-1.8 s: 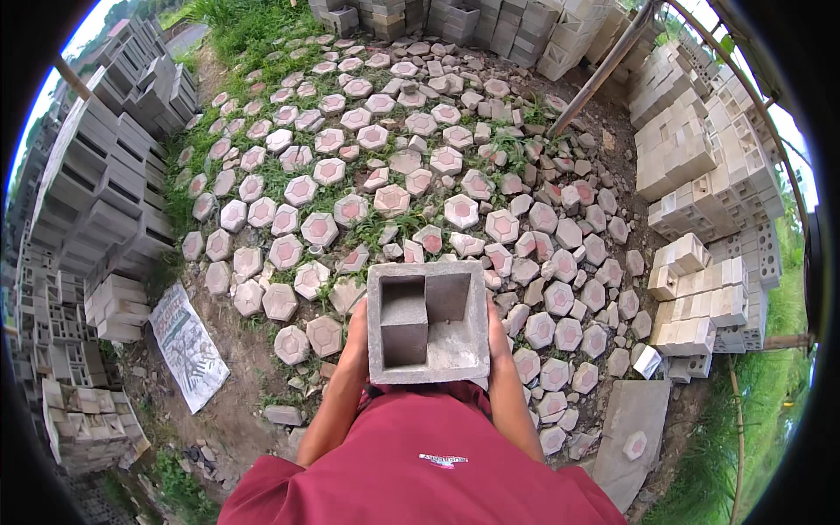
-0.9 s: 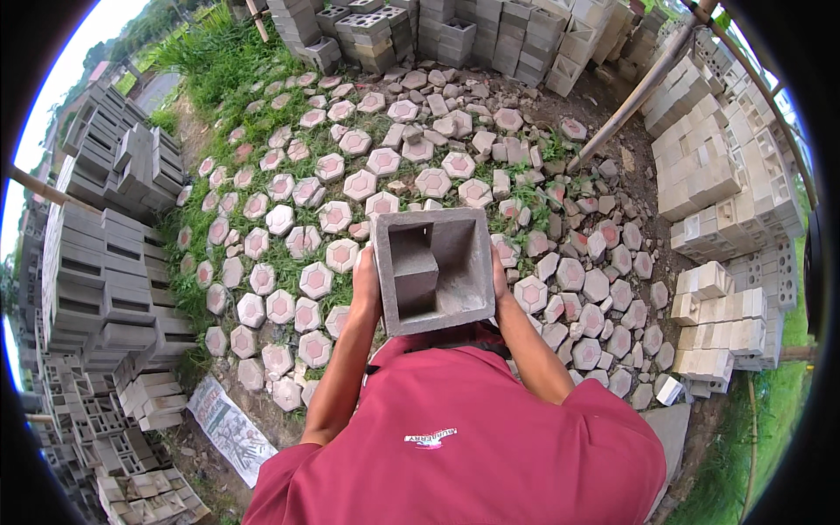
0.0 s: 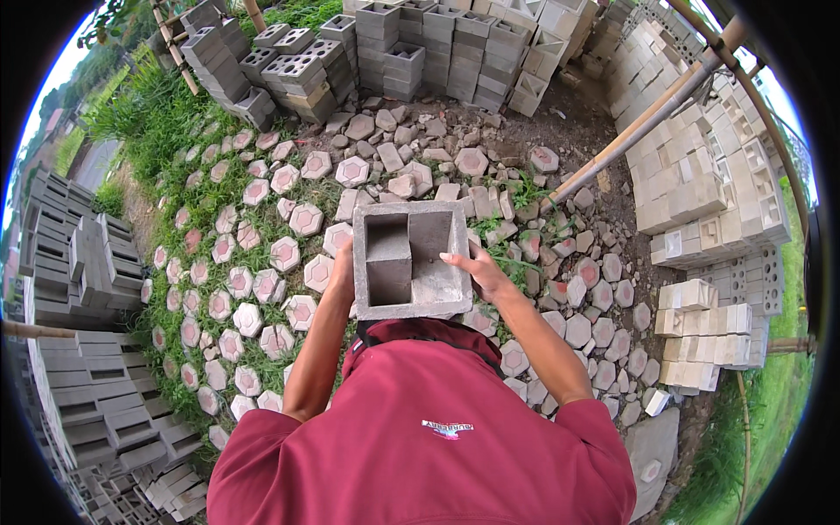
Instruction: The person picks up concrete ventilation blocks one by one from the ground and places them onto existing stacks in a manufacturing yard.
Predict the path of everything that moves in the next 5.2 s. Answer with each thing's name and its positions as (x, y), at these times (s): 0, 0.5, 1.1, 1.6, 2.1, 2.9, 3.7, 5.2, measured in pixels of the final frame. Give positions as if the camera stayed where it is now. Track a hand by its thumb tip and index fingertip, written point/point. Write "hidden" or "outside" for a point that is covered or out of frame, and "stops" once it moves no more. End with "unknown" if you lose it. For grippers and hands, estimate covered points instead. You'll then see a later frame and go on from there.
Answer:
square concrete ventilation block with stepped rectangular openings: (412, 260) (413, 141) (422, 74) (412, 59) (405, 68) (409, 53) (409, 49) hidden
left hand: (360, 233)/(383, 235) (378, 109)/(394, 119) (388, 56)/(403, 64) (380, 44)/(390, 51) (360, 75)/(361, 81) (390, 59)/(391, 63) (389, 51)/(388, 57) (365, 124)/(368, 125)
right hand: (449, 259)/(446, 240) (442, 155)/(445, 151) (448, 80)/(447, 82) (437, 64)/(432, 67) (415, 65)/(416, 71) (418, 56)/(421, 58) (417, 54)/(420, 56) (349, 92)/(353, 99)

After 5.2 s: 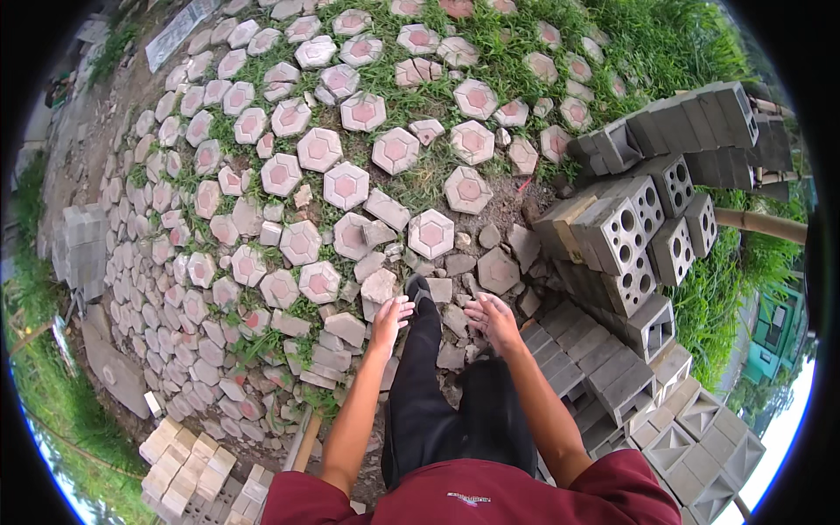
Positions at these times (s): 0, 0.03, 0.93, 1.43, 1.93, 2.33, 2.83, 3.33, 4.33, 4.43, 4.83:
left hand: (398, 300)/(409, 300) (387, 300)/(400, 299) (199, 238)/(219, 222) (140, 176)/(158, 173) (84, 191)/(95, 189) (83, 174)/(91, 173) (61, 180)/(68, 177) (46, 222)/(51, 219) (39, 216)/(42, 214) (38, 213)/(41, 211) (38, 207)/(42, 206)
right hand: (485, 301)/(477, 299) (477, 296)/(469, 294) (286, 126)/(295, 124) (172, 123)/(182, 119) (105, 131)/(110, 130) (81, 139)/(86, 139) (67, 151)/(73, 149) (48, 191)/(52, 187) (40, 196)/(43, 192) (40, 194)/(43, 191) (42, 188)/(44, 186)

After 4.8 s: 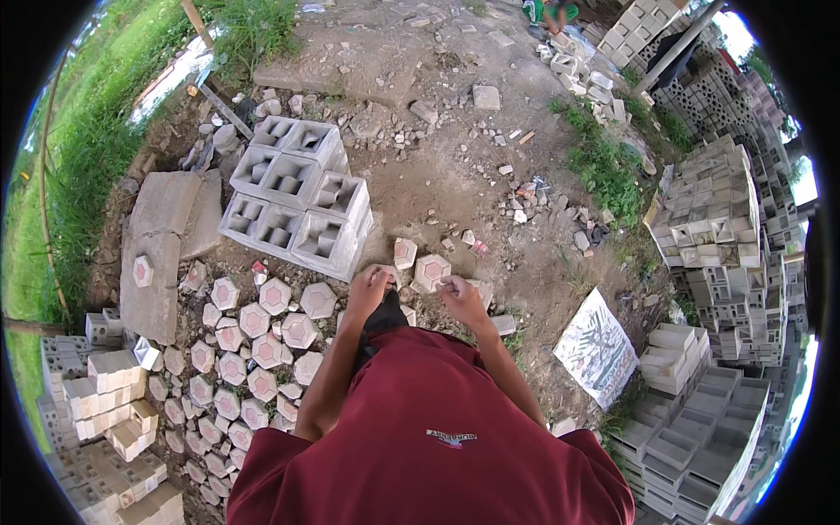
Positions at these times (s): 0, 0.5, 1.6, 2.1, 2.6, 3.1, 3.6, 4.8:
square concrete ventilation block with triangular pattern: (312, 142) (312, 142) (312, 142) (312, 142) (312, 142) (313, 152) (315, 153) (394, 119)
left hand: (385, 270)/(387, 275) (397, 175)/(399, 182) (398, 106)/(403, 113) (323, 105)/(330, 109) (325, 149)/(334, 162) (327, 153)/(335, 163) (330, 153)/(333, 167) (418, 140)/(404, 138)
right hand: (440, 289)/(443, 283) (450, 193)/(452, 191) (435, 106)/(434, 107) (347, 95)/(346, 96) (317, 114)/(315, 113) (308, 132)/(307, 130) (316, 137)/(311, 139) (374, 100)/(351, 127)

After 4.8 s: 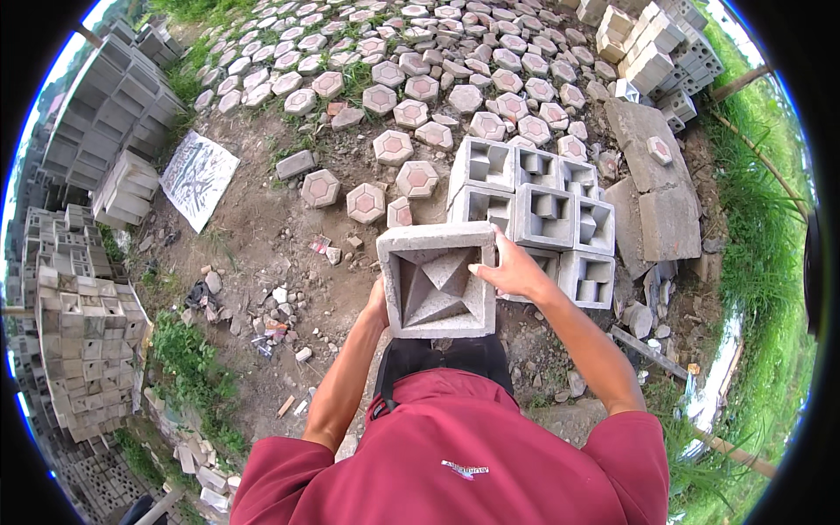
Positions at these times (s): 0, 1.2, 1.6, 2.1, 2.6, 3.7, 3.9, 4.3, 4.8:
square concrete ventilation block with triangular pattern: (438, 281) (399, 61) (383, 17) outside outside outside outside outside outside
left hand: (396, 266)/(419, 270) (353, 62)/(372, 68) (332, 9)/(352, 18) outside outside outside outside outside outside
right hand: (476, 269)/(496, 229) (443, 27)/(425, 43) outside/(408, 10) outside outside outside outside outside outside

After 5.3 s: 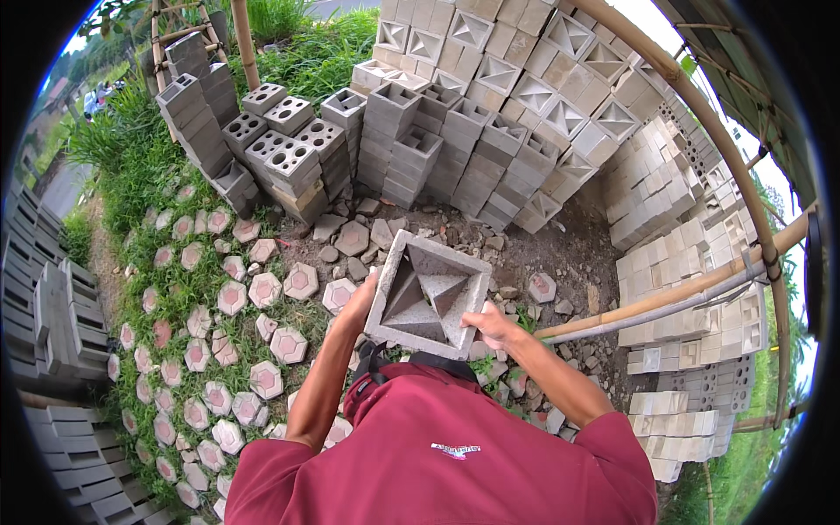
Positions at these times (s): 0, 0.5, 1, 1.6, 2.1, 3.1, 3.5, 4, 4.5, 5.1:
square concrete ventilation block with triangular pattern: (429, 295) (422, 221) (430, 180) (425, 141) (426, 139) hidden hidden hidden hidden hidden
left hand: (378, 268)/(398, 277) (374, 205)/(391, 217) (376, 182)/(382, 189) (383, 153)/(393, 152) (385, 146)/(393, 151) (376, 332)/(373, 318) (392, 411)/(391, 405) (318, 471)/(317, 464) (293, 523)/(291, 516) outside
right hand: (462, 317)/(460, 313) (451, 235)/(446, 234) (449, 182)/(445, 185) (438, 143)/(435, 145) (437, 141)/(436, 146) (369, 259)/(372, 261) (345, 393)/(346, 395) (271, 430)/(276, 430) (236, 501)/(240, 500) outside

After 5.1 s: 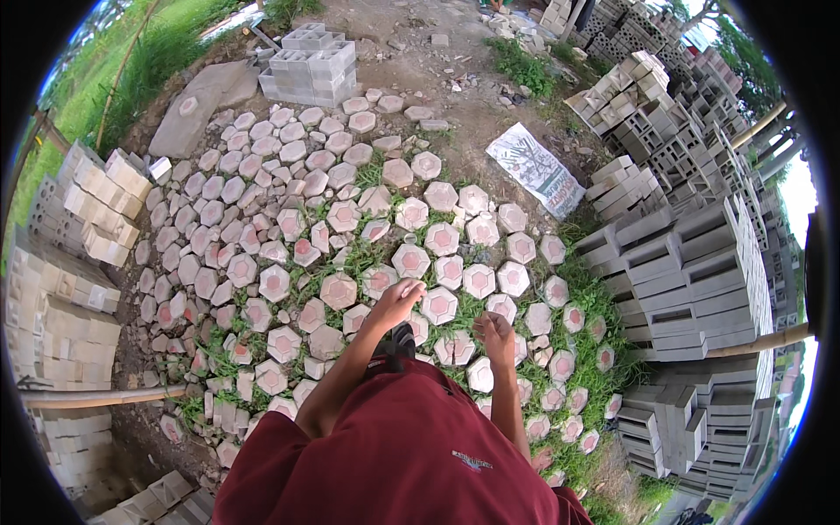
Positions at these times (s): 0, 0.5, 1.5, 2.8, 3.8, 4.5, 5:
left hand: (422, 287)/(424, 288) (384, 229)/(390, 232) (415, 81)/(419, 87) (422, 16)/(423, 21) (382, 7)/(385, 10) (365, 9)/(367, 11) (334, 9)/(336, 11)
right hand: (486, 317)/(483, 315) (455, 225)/(453, 229) (444, 88)/(443, 93) (441, 21)/(441, 23) (396, 5)/(396, 8) (369, 3)/(369, 5) (344, 3)/(343, 6)

